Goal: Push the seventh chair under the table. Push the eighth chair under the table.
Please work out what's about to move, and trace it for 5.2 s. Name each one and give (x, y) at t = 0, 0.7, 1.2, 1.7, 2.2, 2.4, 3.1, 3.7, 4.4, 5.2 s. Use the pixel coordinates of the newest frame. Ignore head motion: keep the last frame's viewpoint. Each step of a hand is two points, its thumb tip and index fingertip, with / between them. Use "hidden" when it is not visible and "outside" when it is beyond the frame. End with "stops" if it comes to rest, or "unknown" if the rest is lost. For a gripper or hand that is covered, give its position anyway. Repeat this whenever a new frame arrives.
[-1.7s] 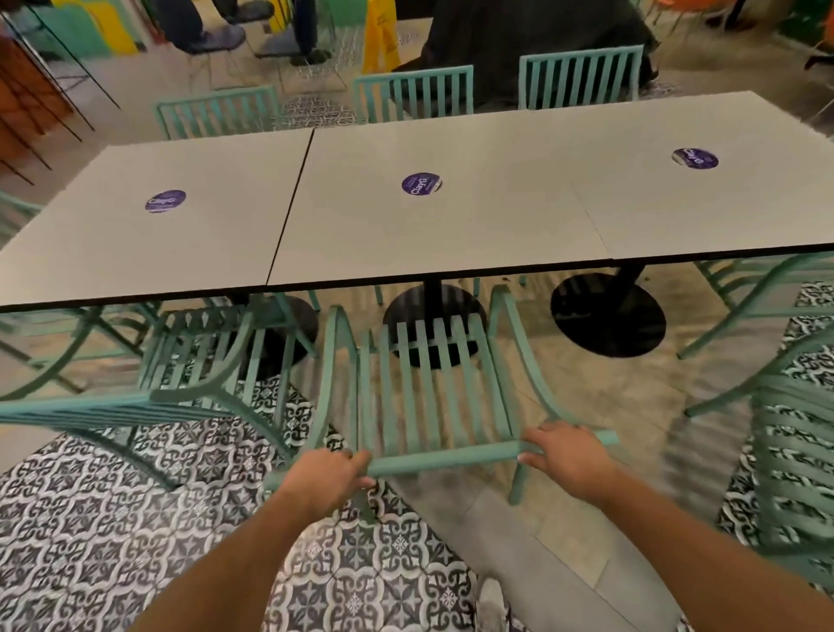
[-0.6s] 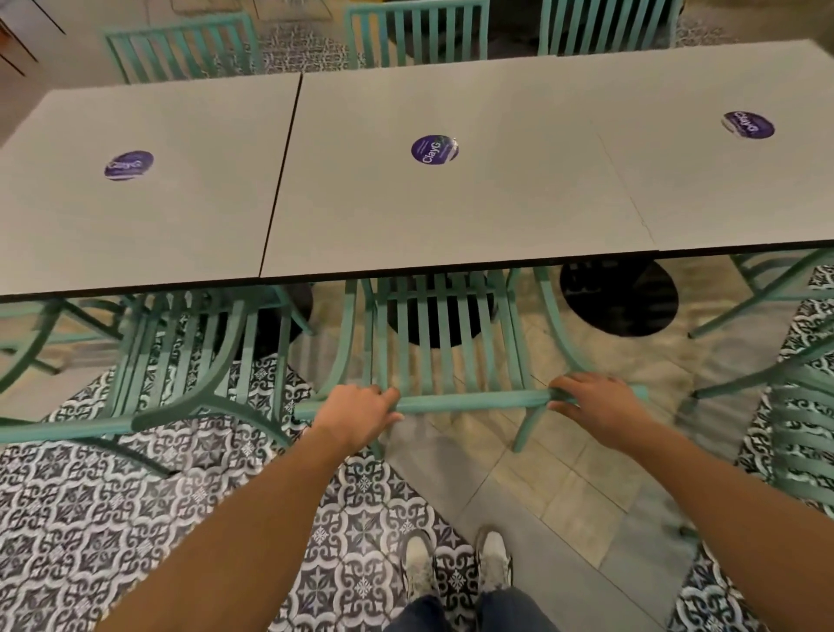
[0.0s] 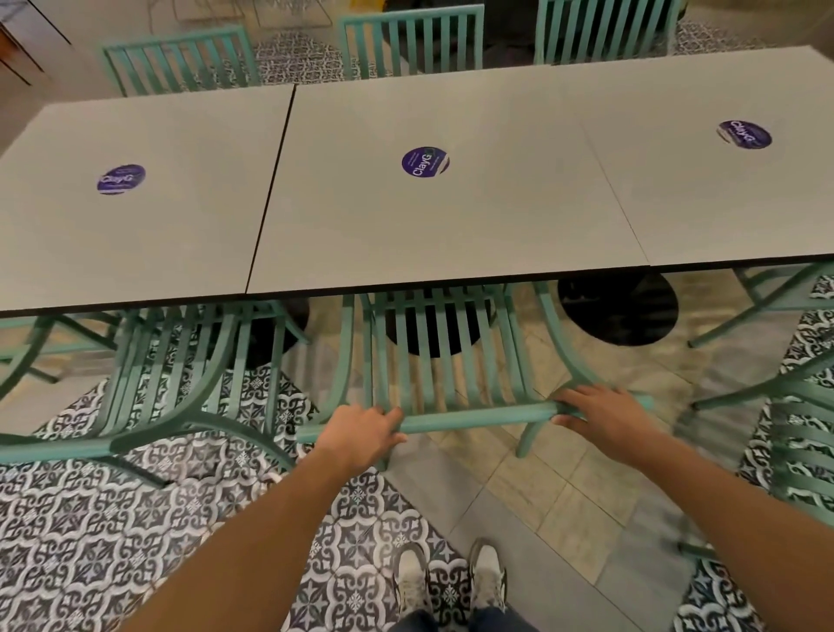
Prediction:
mint green slatted armchair: (805, 437) (805, 437) (805, 437) (805, 437) (805, 437) (805, 437) (805, 437) (805, 437) (805, 437) outside
left hand: (406, 427)/(390, 412) (415, 428)/(394, 415) (417, 422)/(399, 406) (426, 416)/(403, 404) (554, 431)/(555, 410) (679, 467)/(672, 441) outside outside outside outside
right hand: (552, 415)/(553, 401) (560, 416)/(560, 403) (561, 409)/(563, 397) (573, 413)/(579, 392) (737, 545)/(751, 524) outside outside outside outside outside

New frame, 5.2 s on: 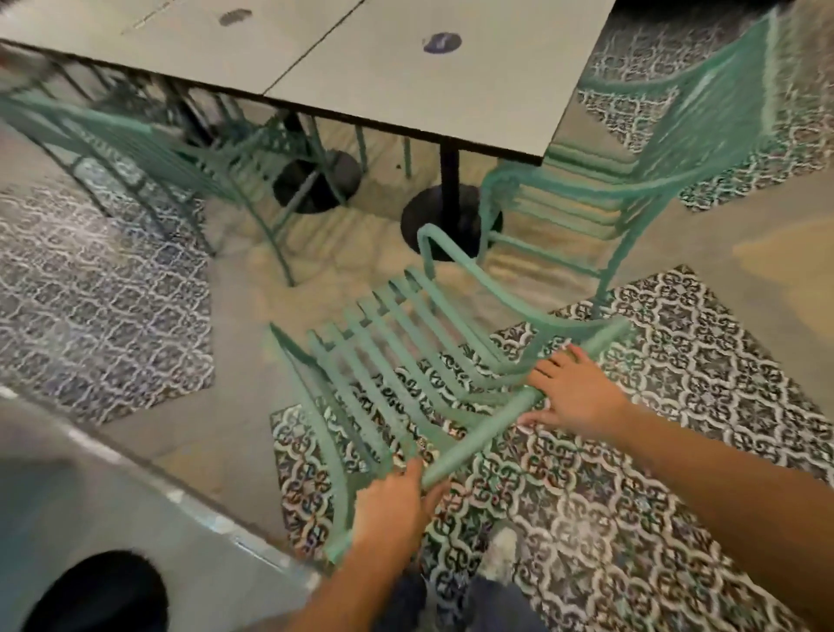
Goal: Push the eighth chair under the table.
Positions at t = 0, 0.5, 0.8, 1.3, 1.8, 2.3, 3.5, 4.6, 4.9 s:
mint green slatted armchair: (424, 384) (391, 377) (368, 371) (343, 353) (325, 332) (327, 342) (304, 317) (323, 275) (343, 258)
left hand: (450, 479)/(419, 461) (360, 481)/(350, 461) (283, 467)/(286, 435) (202, 427)/(208, 415) (154, 378)/(166, 359) (143, 372)/(154, 360) (90, 285)/(82, 294) (158, 232)/(164, 237) (184, 208)/(192, 217)
right hand: (514, 416)/(536, 392) (434, 433)/(458, 398) (354, 445)/(397, 412) (267, 425)/(320, 413) (210, 388)/(260, 382) (220, 341)/(262, 346) (279, 365)/(285, 374) (304, 281)/(308, 284) (330, 250)/(338, 256)

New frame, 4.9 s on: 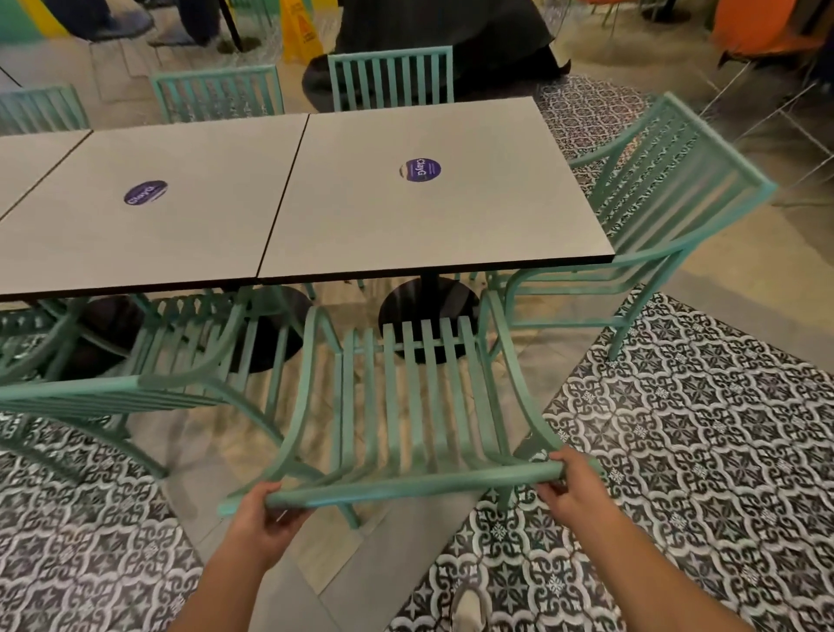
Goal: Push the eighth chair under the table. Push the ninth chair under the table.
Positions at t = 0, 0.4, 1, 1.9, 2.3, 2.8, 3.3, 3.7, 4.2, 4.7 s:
mint green slatted armchair: (414, 420) (411, 395) (417, 370) (411, 371) (447, 368) stops
left hand: (284, 483)/(288, 486) (294, 438)/(302, 443) (310, 406)/(315, 408) (311, 405)/(311, 413) (284, 374)/(264, 376) (469, 323)/(459, 323) (690, 273)/(664, 276) (752, 200)/(750, 206) (759, 141)/(753, 152) (718, 125)/(723, 124)
right hand: (543, 455)/(545, 455) (536, 419)/(536, 420) (536, 390)/(537, 391) (539, 387)/(537, 393) (589, 392)/(580, 401) (696, 391)/(685, 398) outside outside outside (730, 114)/(710, 107)

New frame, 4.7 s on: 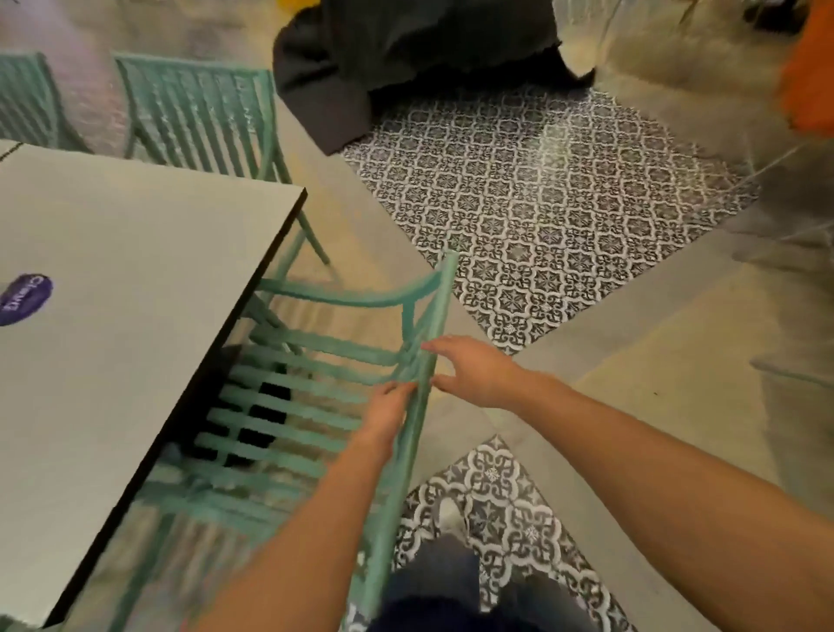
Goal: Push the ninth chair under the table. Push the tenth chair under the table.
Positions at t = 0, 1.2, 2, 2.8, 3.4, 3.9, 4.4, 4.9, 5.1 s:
mint green slatted armchair: (332, 417) (343, 400) (382, 406) (384, 406) (385, 409) (386, 410) (339, 414) stops
left hand: (415, 385)/(420, 389) (420, 442)/(404, 448) (483, 449)/(464, 456) (452, 582)/(439, 615) (462, 578)/(462, 575) (466, 579)/(467, 571) (430, 590)/(431, 591) outside outside
right hand: (430, 377)/(424, 340) (448, 329)/(445, 318) (517, 310)/(485, 320) (483, 258)/(481, 255) (495, 260)/(492, 265) (495, 259)/(492, 265) (469, 272)/(457, 267) (410, 419)/(385, 405) (309, 548)/(307, 530)

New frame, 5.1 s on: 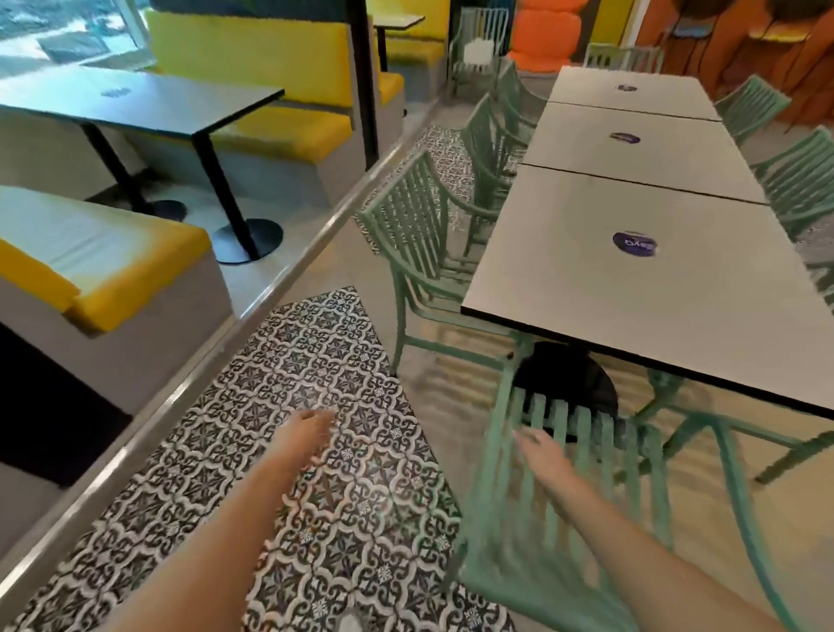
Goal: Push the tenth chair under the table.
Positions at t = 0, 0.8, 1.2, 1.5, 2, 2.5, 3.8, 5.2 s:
mint green slatted armchair: (430, 254) (430, 254) (430, 254) (430, 254) (430, 240) (434, 214) (438, 214) (441, 208)
left hand: (330, 414)/(333, 419) (256, 193)/(258, 202) (303, 154)/(304, 163) (349, 146)/(352, 155) (404, 138)/(406, 147) (420, 145)/(423, 155) (426, 158)/(428, 166) (433, 160)/(435, 167)
right hand: (511, 430)/(515, 433) (356, 230)/(357, 247) (376, 209)/(376, 228) (382, 210)/(378, 226) (380, 229)/(380, 234) (374, 203)/(375, 200) (378, 215)/(378, 224) (391, 220)/(391, 230)

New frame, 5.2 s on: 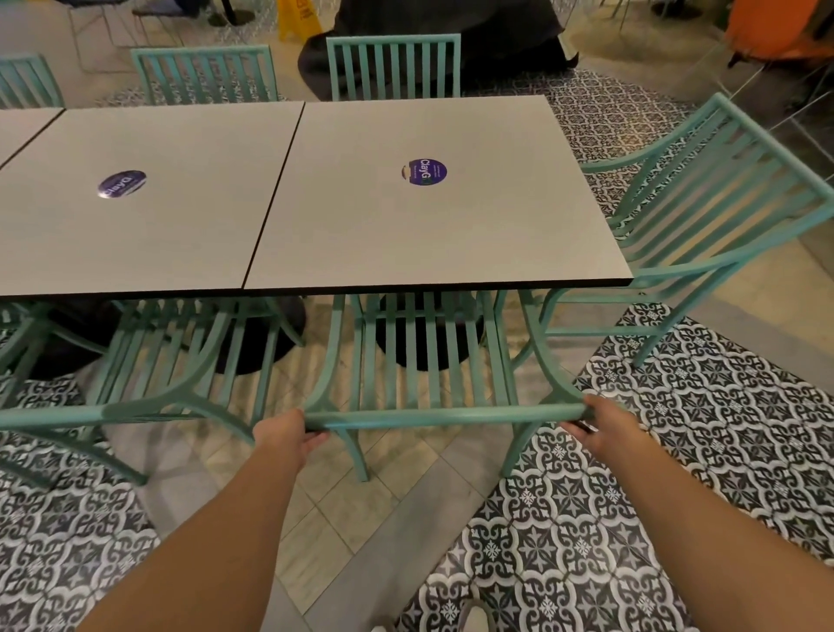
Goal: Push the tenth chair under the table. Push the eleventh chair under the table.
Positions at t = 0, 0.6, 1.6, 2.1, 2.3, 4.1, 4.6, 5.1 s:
mint green slatted armchair: (150, 367) (150, 367) (150, 367) (150, 367) (150, 367) (161, 388) (156, 391) (154, 391)
left hand: (304, 415)/(303, 419) (311, 403)/(309, 408) (307, 403)/(302, 412) (308, 403)/(305, 411) (266, 408)/(271, 423) outside outside outside
right hand: (576, 397)/(576, 400) (578, 391)/(573, 394) (578, 390)/(576, 394) (577, 390)/(575, 394) (590, 388)/(579, 404) (130, 407)/(140, 414) (81, 413)/(113, 419) (74, 419)/(111, 427)

